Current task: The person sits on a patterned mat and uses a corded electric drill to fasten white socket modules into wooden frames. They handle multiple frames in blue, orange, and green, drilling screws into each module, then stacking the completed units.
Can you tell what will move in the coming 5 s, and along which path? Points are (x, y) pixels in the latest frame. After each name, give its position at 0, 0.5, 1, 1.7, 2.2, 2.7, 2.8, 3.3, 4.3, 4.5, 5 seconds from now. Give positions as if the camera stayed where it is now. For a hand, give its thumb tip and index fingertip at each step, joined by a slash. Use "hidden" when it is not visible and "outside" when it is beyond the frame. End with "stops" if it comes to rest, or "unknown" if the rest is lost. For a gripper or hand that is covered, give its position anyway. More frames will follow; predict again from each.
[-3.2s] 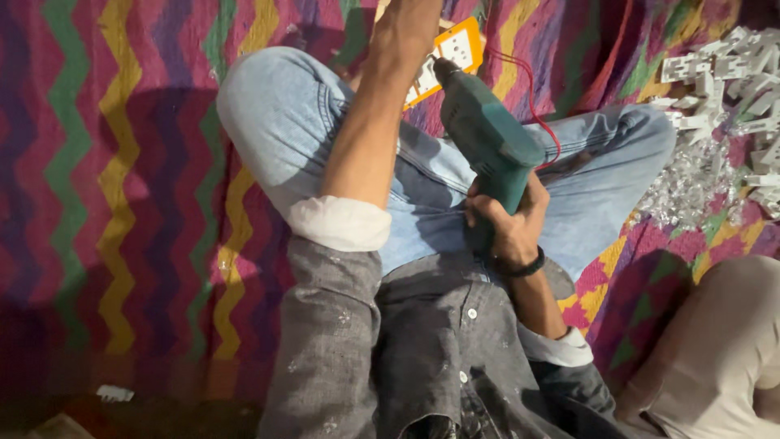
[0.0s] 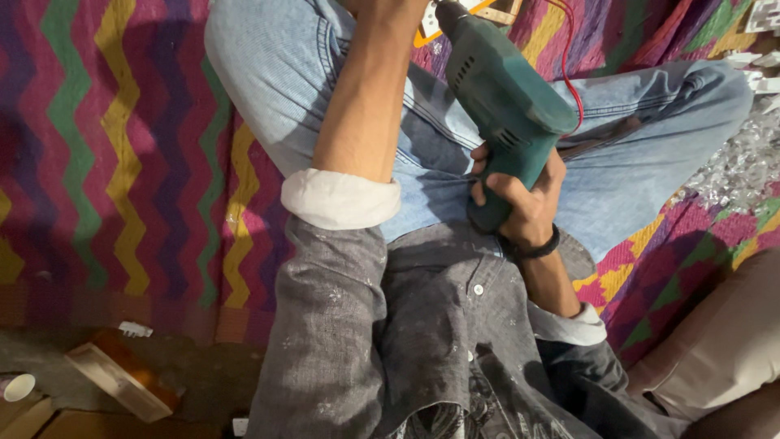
teal corded electric drill: (506, 104) (495, 103) (546, 109) (565, 102) (573, 102) (594, 101) (596, 102) (591, 98) (582, 92) (575, 88) (573, 87)
right hand: (495, 178)/(502, 134) (484, 172)/(493, 145) (543, 188)/(539, 133) (563, 181)/(544, 134) (549, 186)/(550, 137) (559, 176)/(563, 137) (561, 175)/(564, 134) (555, 185)/(562, 141) (549, 180)/(543, 152) (544, 176)/(548, 142) (545, 176)/(552, 139)

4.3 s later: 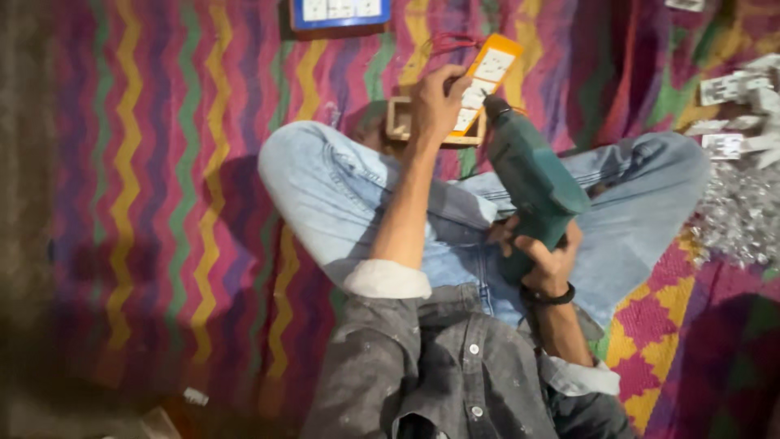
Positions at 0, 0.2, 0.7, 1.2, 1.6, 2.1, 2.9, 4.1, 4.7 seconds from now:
teal corded electric drill: (534, 171) (531, 169) (528, 168) (531, 171) (518, 175) (518, 174) (500, 184) (600, 171) (596, 169)
orange socket panel: (481, 83) (478, 91) (482, 94) (482, 98) (475, 93) (474, 99) (462, 103) (417, 105) (432, 104)
left hand: (470, 77)/(464, 70) (466, 83)/(462, 79) (470, 87)/(466, 84) (467, 91)/(465, 84) (462, 94)/(460, 79) (460, 96)/(459, 85) (444, 106)/(442, 74) (429, 113)/(428, 106) (409, 77)/(409, 72)
right hand: (522, 241)/(516, 220) (520, 240)/(521, 212) (521, 239)/(524, 209) (525, 239)/(518, 217) (517, 241)/(517, 211) (517, 236)/(516, 210) (504, 243)/(504, 211) (608, 222)/(588, 183) (603, 221)/(585, 183)

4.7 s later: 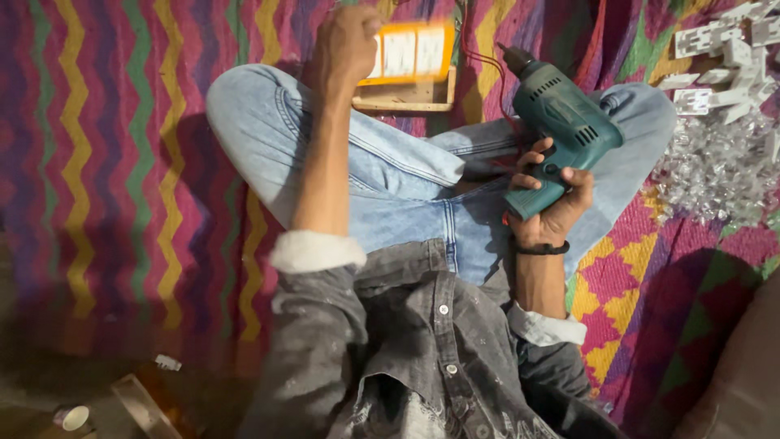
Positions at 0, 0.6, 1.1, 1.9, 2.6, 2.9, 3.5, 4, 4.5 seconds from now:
teal corded electric drill: (564, 119) (560, 120) (557, 121) (535, 103) (552, 82) (612, 108) (628, 135) (599, 173) (555, 136)
orange socket panel: (400, 54) (407, 82) (340, 9) outside stops
wooden box frame: (402, 93) (412, 110) (345, 40) (313, 12) stops
left hand: (375, 24)/(375, 19) (408, 111)/(417, 61) outside (491, 249)/(524, 236) unknown
right hand: (568, 173)/(553, 136) (567, 171)/(551, 133) (560, 171)/(546, 135) (524, 134)/(512, 114) (564, 121)/(552, 103) (608, 160)/(599, 137) (629, 207)/(624, 153) (605, 248)/(595, 199) (567, 198)/(554, 163)

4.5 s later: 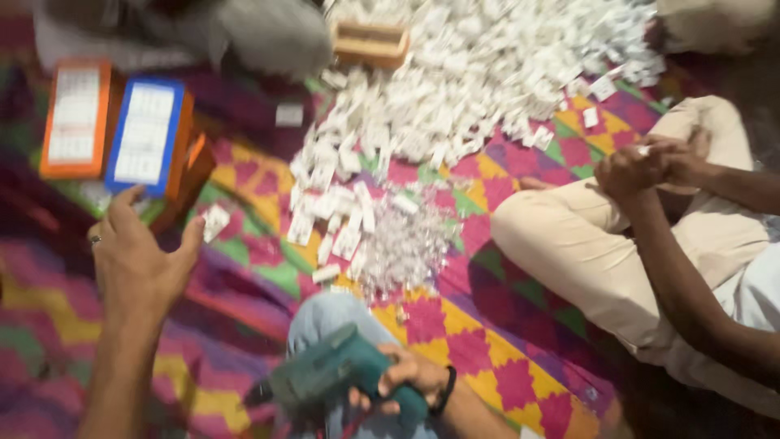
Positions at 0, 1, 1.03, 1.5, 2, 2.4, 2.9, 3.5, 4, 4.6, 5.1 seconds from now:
teal corded electric drill: (327, 373) (325, 354) (323, 357) (398, 233) (352, 346) outside outside outside outside outside outside
blue socket panel: (146, 134) (176, 272) (170, 299) outside (227, 411) (215, 427) (234, 400) (234, 402) (229, 412) (230, 424) (231, 420)
wooden box frame: (180, 144) hidden hidden hidden outside outside outside stops
left hand: (204, 226)/(147, 195) (193, 317)/(125, 276) (194, 346)/(123, 308) outside (227, 400)/(206, 381) (228, 414)/(199, 400) (234, 403)/(218, 389) (240, 412)/(226, 396) (241, 419)/(227, 402) outside/(210, 430) outside/(214, 427)
right hand: (386, 392)/(352, 379) (443, 292)/(425, 266) (413, 331)/(389, 309) (459, 294)/(428, 268) unknown

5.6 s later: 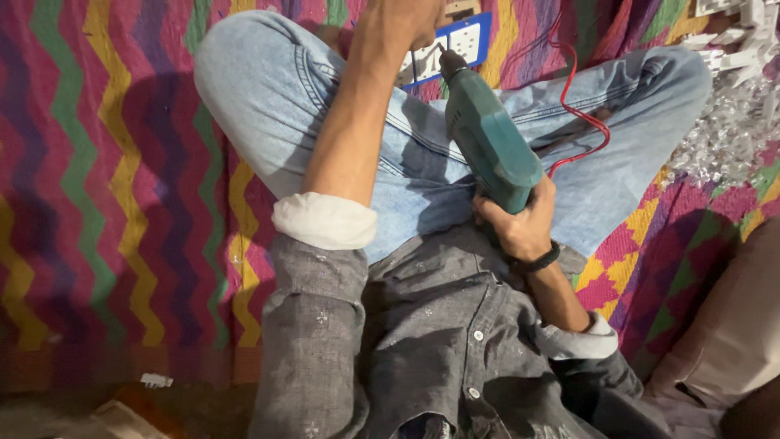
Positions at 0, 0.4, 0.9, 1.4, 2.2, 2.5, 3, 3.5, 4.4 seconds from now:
teal corded electric drill: (490, 140) (482, 142) (470, 139) (456, 146) (447, 153) (476, 147) (497, 140) (499, 138) (485, 135)
blue socket panel: (439, 52) (436, 49) (437, 48) (433, 48) (422, 52) (415, 5) (422, 13) (422, 23) (404, 44)
left hand: (419, 51)/(423, 27) (417, 31)/(415, 6) (417, 18)/(421, 7) (401, 24)/(404, 13) (389, 35)/(389, 25) outside outside outside (401, 12)/(379, 12)
right hand: (478, 199)/(487, 178) (480, 203)/(484, 183) (471, 202)/(493, 130) (469, 214)/(482, 133) (464, 216)/(477, 144) (476, 212)/(488, 155) (494, 215)/(486, 182) (488, 211)/(484, 180) (478, 208)/(480, 179)

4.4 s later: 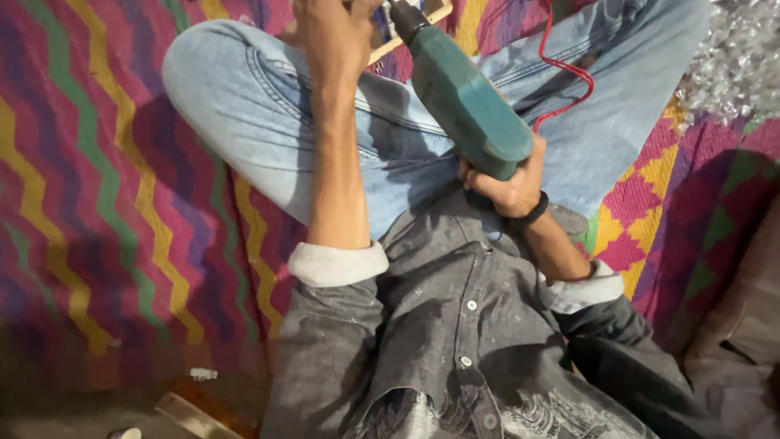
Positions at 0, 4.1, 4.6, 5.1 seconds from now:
teal corded electric drill: (469, 100) (486, 109) (481, 104) (534, 72)
blue socket panel: (380, 24) hidden hidden outside
right hand: (472, 175)/(470, 147) (485, 153)/(478, 127) (474, 148)/(471, 123) (551, 130)/(525, 90)

